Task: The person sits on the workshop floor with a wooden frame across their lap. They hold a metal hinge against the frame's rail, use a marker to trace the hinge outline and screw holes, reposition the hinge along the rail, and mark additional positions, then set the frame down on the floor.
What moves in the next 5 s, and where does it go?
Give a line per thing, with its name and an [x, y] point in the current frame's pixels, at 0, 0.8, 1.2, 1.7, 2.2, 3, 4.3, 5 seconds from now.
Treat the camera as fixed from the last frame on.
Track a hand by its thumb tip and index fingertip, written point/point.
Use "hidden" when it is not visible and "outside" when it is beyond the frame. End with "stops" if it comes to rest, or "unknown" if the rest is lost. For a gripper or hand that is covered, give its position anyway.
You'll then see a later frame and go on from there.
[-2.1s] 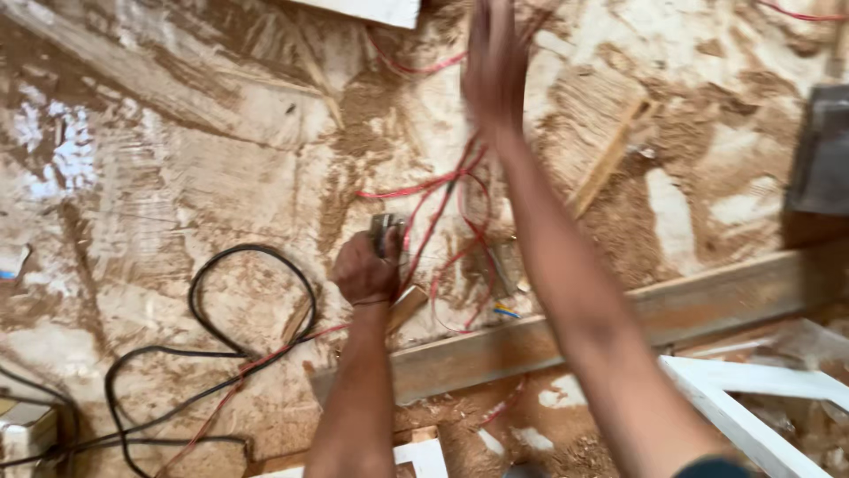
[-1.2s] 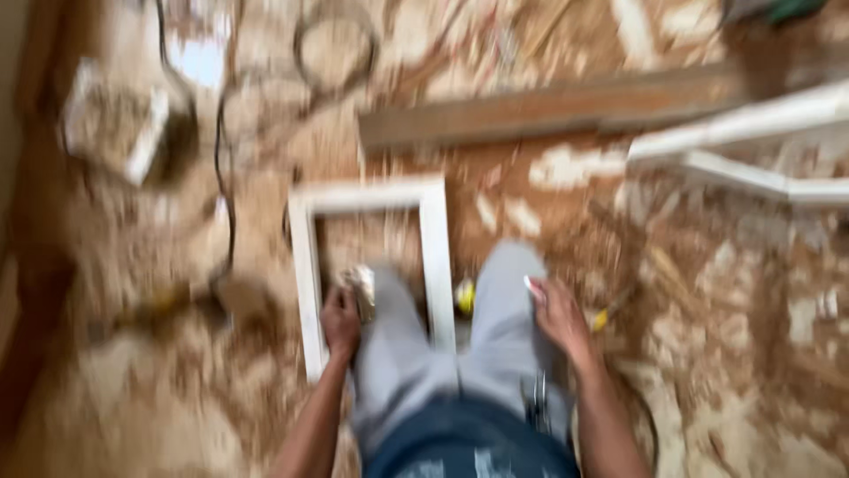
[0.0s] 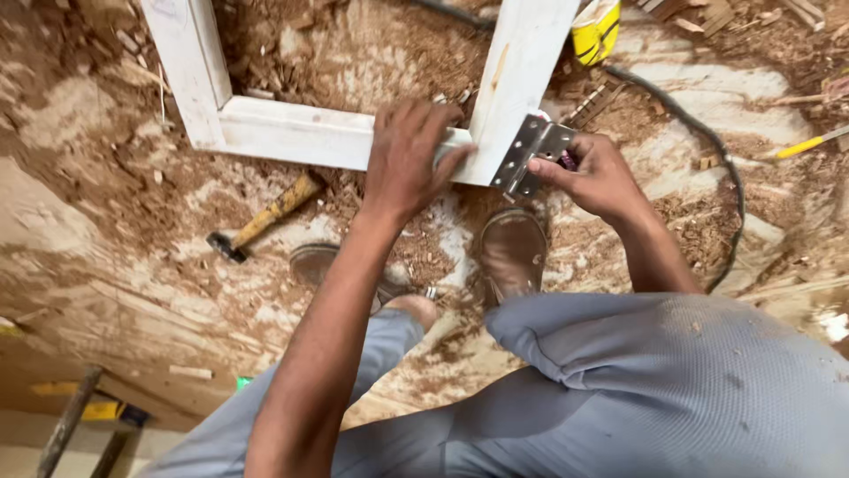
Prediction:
metal butt hinge: [533, 155] [510, 142] [494, 148] [744, 122] outside [367, 312] [221, 218] [173, 198]
white wooden frame: [358, 66] [326, 13] [330, 8] [103, 117] outside [656, 181] [632, 326] [631, 301]
pink marker pen: [568, 159] [543, 129] [539, 128] [841, 99] outside [662, 353] [306, 201] [218, 179]
left hand: [466, 150]/[452, 118] [485, 168]/[462, 99] [495, 166]/[454, 79] [454, 438]/[334, 194] unknown
right hand: [530, 166]/[536, 163] [510, 153]/[516, 148] [500, 162]/[507, 154] [762, 113]/[764, 93] outside [421, 364]/[527, 343] [257, 265]/[318, 202] [191, 261]/[246, 200]

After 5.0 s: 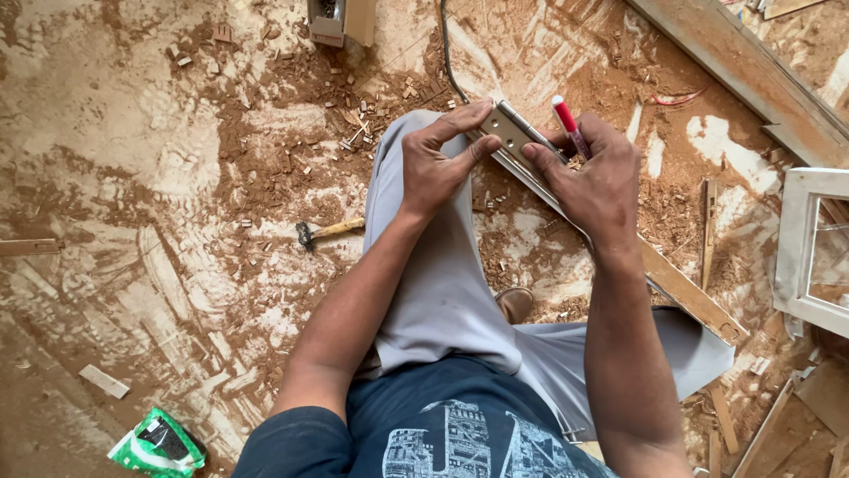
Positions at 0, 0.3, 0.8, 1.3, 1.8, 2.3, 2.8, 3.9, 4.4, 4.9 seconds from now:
pink marker pen: [572, 127] [557, 127] [643, 92] [600, 212] [583, 172] [594, 174] [585, 179] [638, 228] [559, 216] [552, 214]
left hand: [496, 143]/[489, 113] [495, 143]/[486, 104] [503, 143]/[535, 124] [499, 155]/[530, 139] [514, 158]/[525, 142] [515, 159]/[525, 145] [514, 154]/[523, 140] [526, 152]/[520, 106] [525, 157]/[528, 111] [522, 155]/[523, 119]
right hand: [525, 150]/[551, 140] [521, 152]/[539, 133] [627, 128]/[615, 92] [605, 214]/[574, 212] [536, 167]/[567, 167] [632, 184]/[613, 176] [621, 187]/[603, 179] [629, 146]/[635, 155] [545, 158]/[572, 157] [547, 164]/[572, 162]

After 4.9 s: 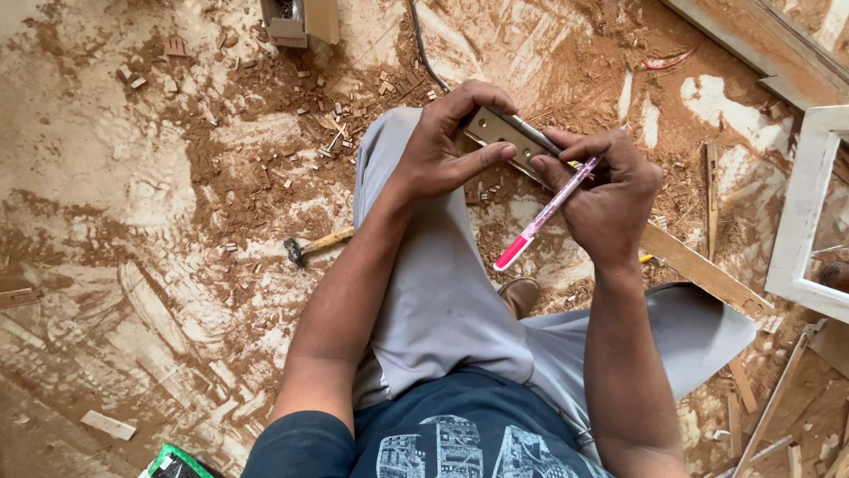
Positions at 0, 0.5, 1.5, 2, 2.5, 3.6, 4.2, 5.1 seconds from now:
metal butt hinge: [511, 137] [505, 138] [510, 146] [504, 146] [460, 140] [715, 306] [713, 307] [709, 307]
white wooden frame: [617, 219] [612, 218] [623, 222] [635, 210] [670, 232] [701, 247] [675, 234] [587, 204]
pink marker pen: [549, 211] [548, 211] [599, 255] [661, 292] [656, 313] [725, 384] [725, 386] [707, 375]
left hand: [510, 151]/[508, 112] [508, 151]/[504, 113] [504, 157]/[498, 119] [498, 152]/[496, 113] [438, 131]/[445, 118] [712, 298]/[725, 289] [714, 302]/[726, 294] [710, 319]/[698, 286]
right hand: [538, 158]/[566, 153] [533, 159]/[561, 156] [562, 177]/[576, 191] [655, 225]/[643, 217] [643, 268]/[656, 265] [724, 326]/[734, 327] [724, 328]/[730, 332] [715, 328]/[723, 335]

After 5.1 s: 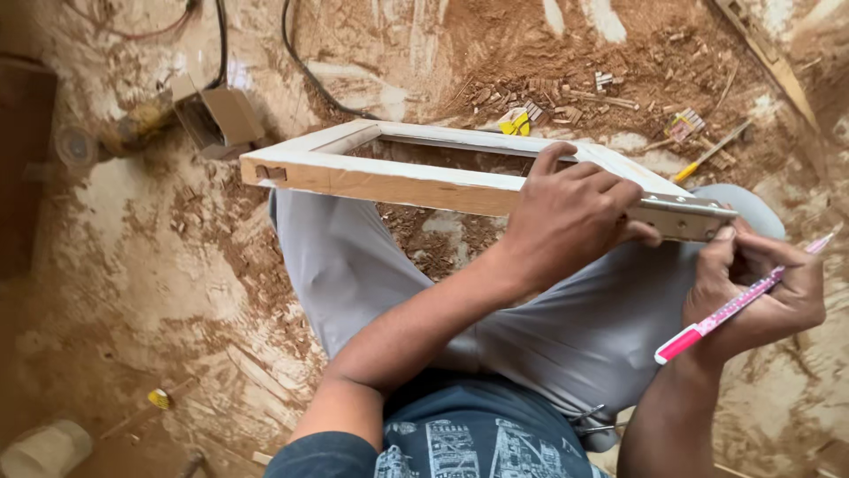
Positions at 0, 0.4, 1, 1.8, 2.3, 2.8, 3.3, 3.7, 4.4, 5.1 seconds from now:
metal butt hinge: [679, 216] [650, 219] [667, 222] [671, 219] [673, 220] [675, 217] [600, 179] [568, 194] [566, 202] [563, 206]
white wooden frame: [471, 166] [456, 170] [449, 176] [447, 168] [447, 167] [449, 163] [446, 168] [447, 168] [456, 176] [467, 182]
pink marker pen: [738, 303] [724, 315] [761, 374] [661, 314] [666, 315] [740, 273] [675, 240] [659, 239] [684, 247] [670, 257]
left hand: [653, 238]/[622, 203] [634, 245]/[613, 209] [624, 247]/[617, 206] [628, 227]/[623, 211] [624, 228]/[624, 210] [636, 243]/[638, 198] [544, 193]/[537, 137] [542, 194]/[546, 161] [543, 189]/[534, 178] [534, 194]/[533, 182]
right hand: [728, 235]/[746, 240] [729, 230]/[740, 237] [739, 294]/[747, 259] [629, 238]/[640, 227] [628, 243]/[637, 235] [712, 211]/[726, 190] [634, 176]/[638, 170] [595, 190]/[602, 182] [622, 201]/[632, 196] [619, 218]/[630, 203]

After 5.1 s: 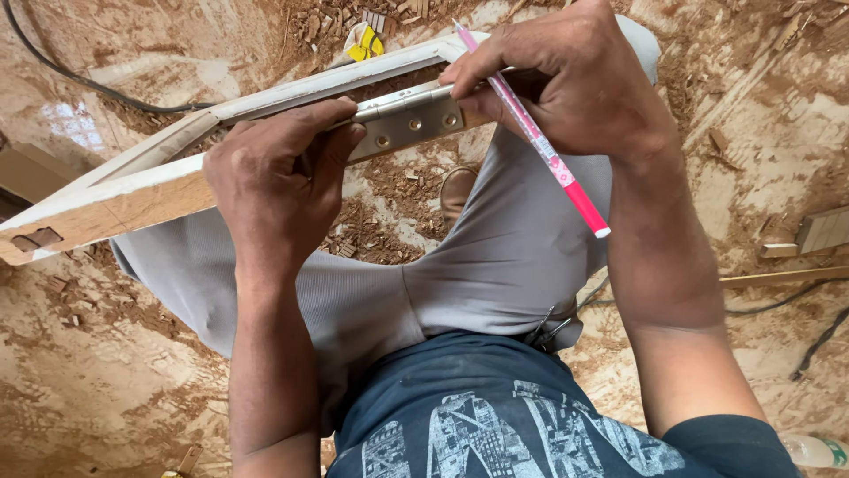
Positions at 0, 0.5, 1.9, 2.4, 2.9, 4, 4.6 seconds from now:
metal butt hinge: [398, 122] [398, 122] [393, 97] [398, 105] [395, 107] [290, 106] [191, 154]
white wooden frame: [292, 139] [267, 139] [287, 124] stops
pink marker pen: [532, 130] [518, 127] [441, 13] outside [375, 19] [353, 104] [251, 145]
left hand: [362, 123]/[351, 108] [361, 122]/[351, 102] [439, 146]/[429, 115] [449, 143]/[435, 118] [445, 146]/[429, 109] [337, 225]/[333, 206] [260, 214]/[216, 168]
right hand: [465, 108]/[466, 86] [447, 112]/[472, 84] [343, 92]/[345, 82] [350, 112]/[355, 87] [354, 129]/[352, 105] [320, 114]/[308, 75] [210, 142]/[190, 120]

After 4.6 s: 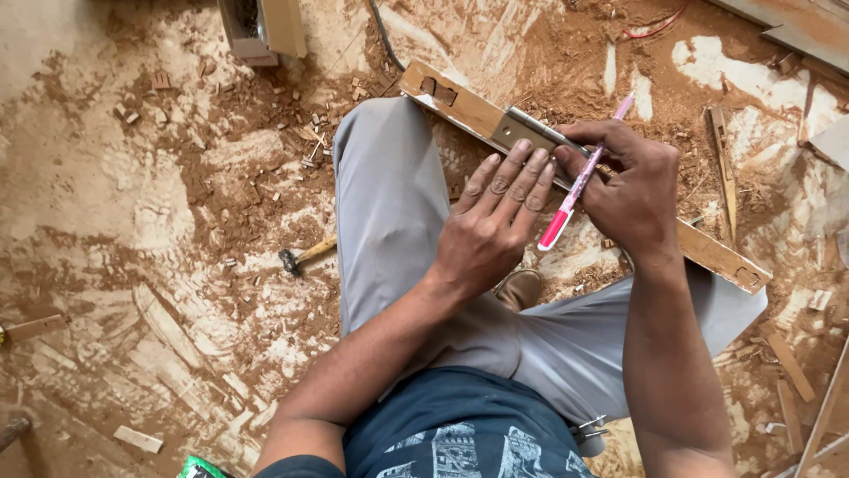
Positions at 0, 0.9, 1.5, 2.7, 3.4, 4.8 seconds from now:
metal butt hinge: [537, 142] [511, 140] [497, 141] [685, 250] [683, 256] [691, 259]
white wooden frame: [584, 175] [584, 175] [584, 175] [616, 200] [630, 207] [630, 207]
pink marker pen: [586, 173] [541, 183] [523, 182] [765, 334] [797, 357] [733, 360]
left hand: [527, 207]/[544, 163] [514, 210]/[521, 170] [498, 204]/[506, 169] [693, 256]/[697, 237] [691, 259]/[698, 244] [702, 265]/[702, 247]
right hand: [560, 149]/[566, 129] [533, 160]/[545, 140] [529, 155]/[528, 139] [784, 298]/[749, 286] [826, 348]/[786, 300] [718, 298]/[731, 293]

